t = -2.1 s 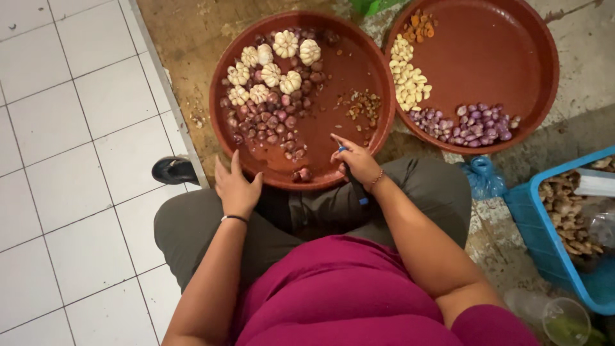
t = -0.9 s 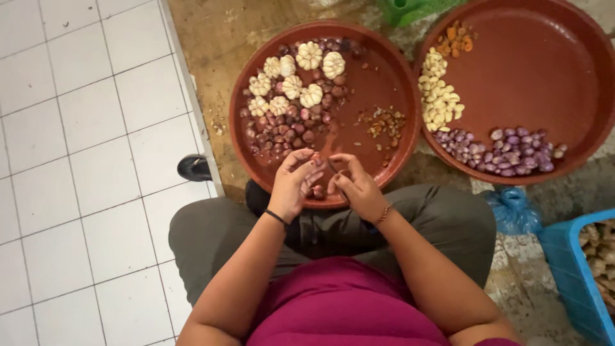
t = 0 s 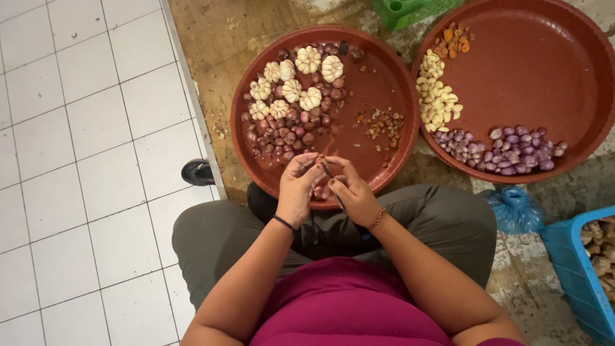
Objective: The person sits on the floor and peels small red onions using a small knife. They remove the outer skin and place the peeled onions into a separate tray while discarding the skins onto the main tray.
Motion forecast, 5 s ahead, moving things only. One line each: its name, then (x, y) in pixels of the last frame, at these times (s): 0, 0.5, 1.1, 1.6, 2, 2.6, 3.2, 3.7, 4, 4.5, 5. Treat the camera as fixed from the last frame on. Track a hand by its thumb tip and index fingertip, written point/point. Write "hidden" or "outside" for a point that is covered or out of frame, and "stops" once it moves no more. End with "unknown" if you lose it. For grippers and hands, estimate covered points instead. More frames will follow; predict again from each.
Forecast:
small knife with black and blue handle: (333, 185) (333, 185) (332, 179) (334, 182) (346, 197) (357, 204) (362, 196) (368, 190) (337, 187) (335, 178) (345, 197)
right hand: (332, 180)/(327, 160) (331, 182)/(326, 162) (333, 181)/(330, 164) (333, 181)/(327, 167) (337, 180)/(329, 169) (343, 175)/(330, 167) (352, 165)/(341, 155) (361, 160)/(359, 134) (335, 192)/(328, 156) (336, 183)/(327, 153) (339, 181)/(326, 161)

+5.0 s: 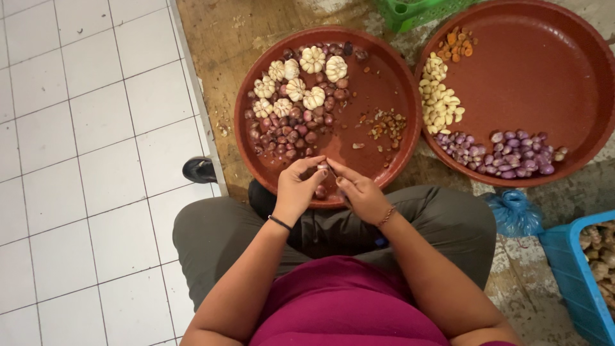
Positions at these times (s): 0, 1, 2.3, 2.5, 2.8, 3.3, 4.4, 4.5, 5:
small knife with black and blue handle: (346, 197) (359, 204) (359, 202) (356, 206) (358, 206) (359, 204) (360, 199) (363, 202) (334, 183)
left hand: (324, 172)/(324, 159) (320, 175)/(323, 163) (321, 171)/(320, 157) (323, 172)/(321, 160) (320, 170)/(318, 158) (318, 169)/(321, 159) (303, 163)/(315, 157) (305, 164)/(316, 159) (311, 166)/(315, 157)
right hand: (340, 181)/(327, 160) (348, 176)/(337, 157) (348, 176)/(336, 155) (342, 181)/(331, 158) (345, 178)/(334, 156) (348, 175)/(336, 155) (350, 171)/(342, 152) (348, 172)/(343, 152) (335, 188)/(331, 162)

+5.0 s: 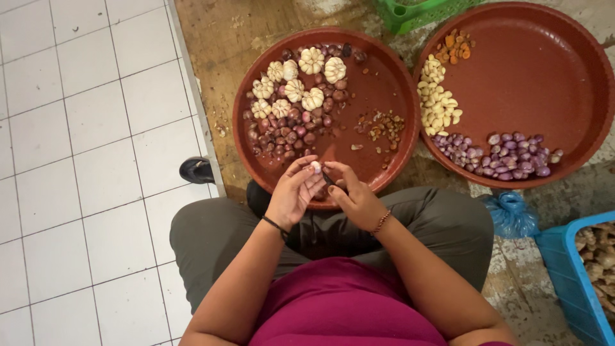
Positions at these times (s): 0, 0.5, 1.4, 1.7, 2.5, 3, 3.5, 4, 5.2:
small knife with black and blue handle: (332, 185) (333, 182) (326, 180) (337, 170) (388, 183) (517, 171) (454, 152) (365, 189) (360, 179)
small red onion: (316, 167) (320, 171) (315, 181) (334, 170) (386, 139) (554, 146) (574, 135) stops
small red onion: (319, 194) (319, 194) (319, 194) (319, 194) (319, 194) (319, 194) (319, 194) (319, 194) (333, 140)
left hand: (309, 167)/(313, 158) (315, 171)/(323, 159) (312, 174)/(318, 178) (311, 179)/(316, 171) (295, 180)/(306, 178) (252, 201)/(258, 202) (266, 199)/(274, 196) (280, 186)/(282, 178) (328, 147)/(328, 134)
right hand: (334, 189)/(329, 163) (333, 187)/(328, 166) (329, 188)/(322, 163) (338, 176)/(336, 154) (382, 141)/(381, 134) (563, 124)/(551, 130) (495, 104)/(483, 103) (359, 155)/(348, 145) (354, 162)/(351, 138)

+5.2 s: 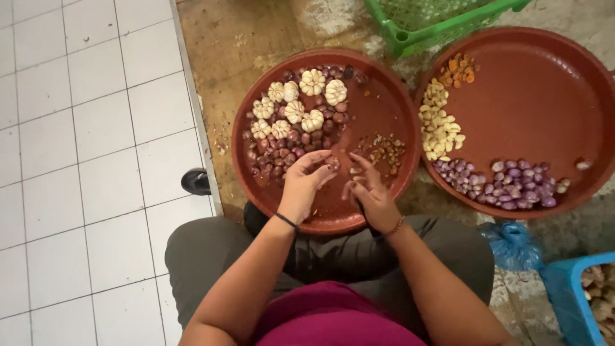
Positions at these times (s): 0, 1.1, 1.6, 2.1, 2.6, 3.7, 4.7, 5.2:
small knife with black and blue handle: (359, 200) (371, 181) (355, 177) (346, 185) (348, 184) (385, 179) (383, 181) (364, 177)
small red onion: (332, 163) (338, 185) (326, 180) (332, 178) (337, 182) (363, 173) (361, 174) (348, 177)
left hand: (328, 166)/(329, 153) (329, 180)/(336, 180) (324, 181)/(327, 173) (328, 181)/(330, 173) (336, 182)/(340, 175) (326, 168)/(318, 141) (350, 177)/(350, 160) (349, 182)/(353, 173)
right hand: (354, 182)/(351, 157) (353, 174)/(354, 169) (353, 177)/(345, 167) (349, 194)/(343, 166) (350, 194)/(344, 167) (368, 178)/(368, 173) (366, 178)/(365, 170) (361, 183)/(356, 164)

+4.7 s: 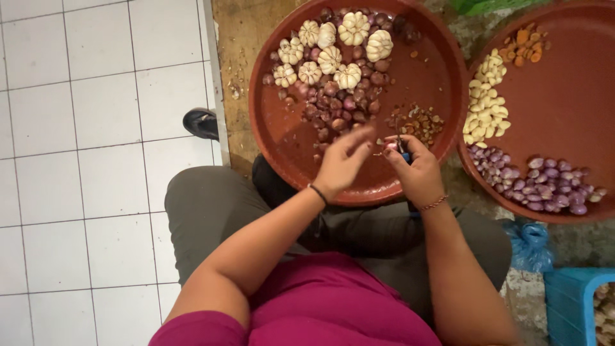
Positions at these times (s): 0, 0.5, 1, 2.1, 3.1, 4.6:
small knife with black and blue handle: (406, 157) (385, 149) (368, 153) (364, 152) (382, 148) (371, 149)
small red onion: (391, 147) (374, 147) (357, 137) (352, 141) (358, 145) (356, 134)
left hand: (369, 146)/(372, 127) (368, 151)/(374, 143) (351, 143)/(353, 131) (345, 140)/(352, 132) (350, 144)/(354, 136) (359, 139)/(355, 126)
right hand: (388, 151)/(388, 142) (382, 155)/(380, 133) (371, 164)/(369, 131) (366, 164)/(361, 135) (383, 152)/(379, 127) (375, 158)/(369, 129)

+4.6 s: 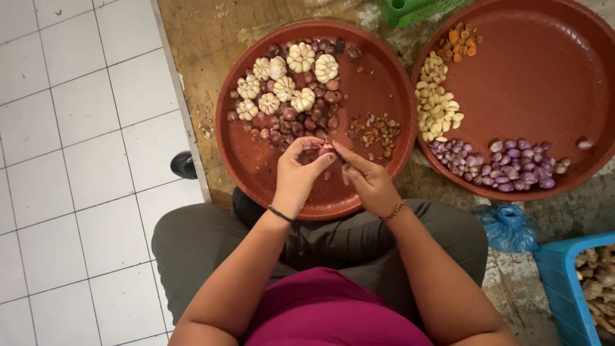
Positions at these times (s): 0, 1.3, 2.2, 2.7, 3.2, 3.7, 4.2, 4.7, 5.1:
small knife with black and blue handle: (342, 161) (341, 160) (345, 163) (340, 161) (340, 160) (345, 155) (367, 177) (340, 169) (342, 169)
left hand: (329, 154)/(323, 143) (328, 157)/(322, 140) (322, 155)/(318, 142) (327, 155)/(324, 147) (330, 158)/(326, 149) (332, 161)/(328, 153) (313, 156)/(318, 141) stops
right hand: (348, 169)/(337, 144) (349, 166)/(337, 145) (344, 170)/(339, 141) (341, 169)/(334, 146) (343, 168)/(337, 148) (348, 160)/(346, 138) (363, 151)/(362, 133) (345, 177)/(336, 148) (343, 178)/(334, 147)

